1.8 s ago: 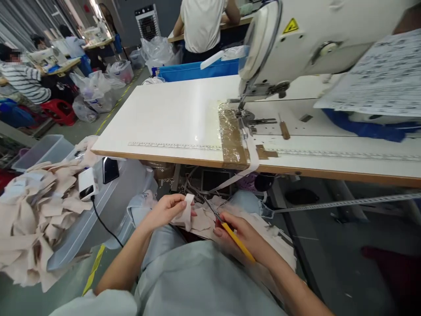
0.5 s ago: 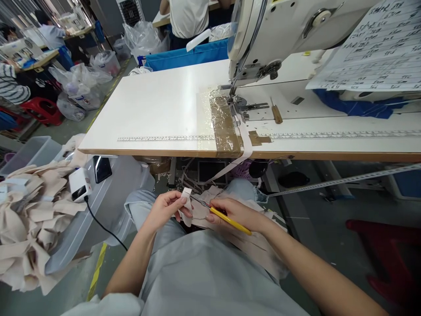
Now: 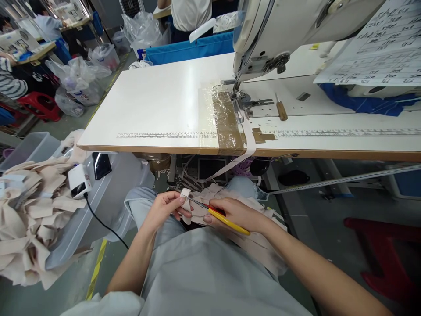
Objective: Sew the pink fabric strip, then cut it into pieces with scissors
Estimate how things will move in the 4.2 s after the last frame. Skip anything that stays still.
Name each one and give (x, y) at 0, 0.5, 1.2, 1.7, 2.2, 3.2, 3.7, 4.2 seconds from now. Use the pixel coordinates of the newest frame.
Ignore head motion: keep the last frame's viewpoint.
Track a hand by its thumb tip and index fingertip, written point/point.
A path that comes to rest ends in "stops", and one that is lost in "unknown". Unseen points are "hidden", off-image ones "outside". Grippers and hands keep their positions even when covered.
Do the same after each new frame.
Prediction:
scissors with yellow and red handles: (213, 211) (211, 211) (205, 197) hidden hidden (237, 210) (227, 212) (224, 213)
pink fabric strip: (186, 205) (187, 206) (193, 208) (272, 185) (192, 198) (200, 204) stops
left hand: (188, 197)/(187, 204) (187, 199)/(186, 207) (199, 205)/(195, 199) (164, 189)/(160, 195) (173, 184)/(180, 186) (198, 197)/(197, 202) stops
right hand: (201, 219)/(220, 217) (199, 218)/(218, 215) (194, 203)/(203, 203) unknown

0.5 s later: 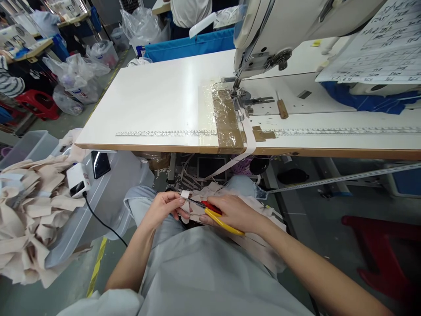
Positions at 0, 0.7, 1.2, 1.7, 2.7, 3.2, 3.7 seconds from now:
scissors with yellow and red handles: (210, 210) (205, 196) hidden hidden (237, 209) (227, 211) (224, 211)
pink fabric strip: (186, 205) (193, 207) (272, 184) (192, 197) (199, 203) stops
left hand: (187, 198)/(185, 206) (199, 204)/(194, 198) (163, 188)/(159, 194) (172, 183)/(179, 185) (197, 196)/(196, 200) stops
right hand: (199, 217)/(217, 214) (193, 202)/(203, 202) unknown

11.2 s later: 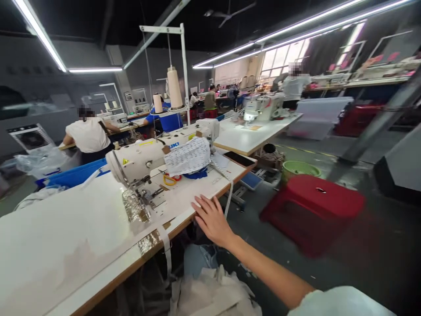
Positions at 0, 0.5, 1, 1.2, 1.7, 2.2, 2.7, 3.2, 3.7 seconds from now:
pink fabric strip: (128, 246) (137, 236) (128, 251) (126, 251) (138, 248) outside stops
pink fabric strip: hidden hidden hidden hidden hidden hidden outside outside (131, 213)
right hand: (197, 216)/(190, 204) (198, 209)/(193, 199) (208, 194)/(204, 187) (201, 204)/(197, 193) (194, 219)/(189, 213) (179, 303)/(176, 301) (175, 305)/(181, 313) unknown

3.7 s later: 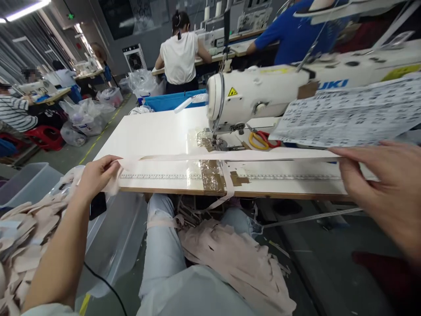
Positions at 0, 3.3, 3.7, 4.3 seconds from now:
pink fabric strip: (224, 156) (219, 177) (208, 173) (164, 214)
right hand: (341, 159)/(320, 149) (328, 184)/(323, 173) (292, 191)/(296, 177) (231, 242)/(235, 251)

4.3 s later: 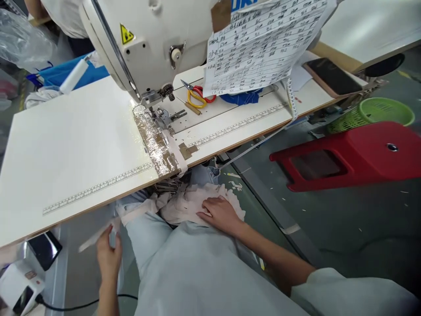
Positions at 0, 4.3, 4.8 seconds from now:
right hand: (198, 207)/(203, 211) (247, 133)/(239, 123) (246, 131)/(243, 118)

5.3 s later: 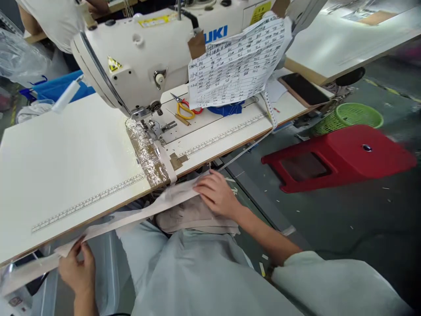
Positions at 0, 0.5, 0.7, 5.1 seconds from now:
pink fabric strip: (148, 212) (186, 220) (192, 219) hidden
left hand: (88, 244)/(86, 239) (164, 224)/(167, 217) (182, 223)/(187, 217) unknown
right hand: (201, 191)/(194, 191) (201, 206)/(202, 210) (201, 206)/(204, 209) (219, 152)/(211, 142)

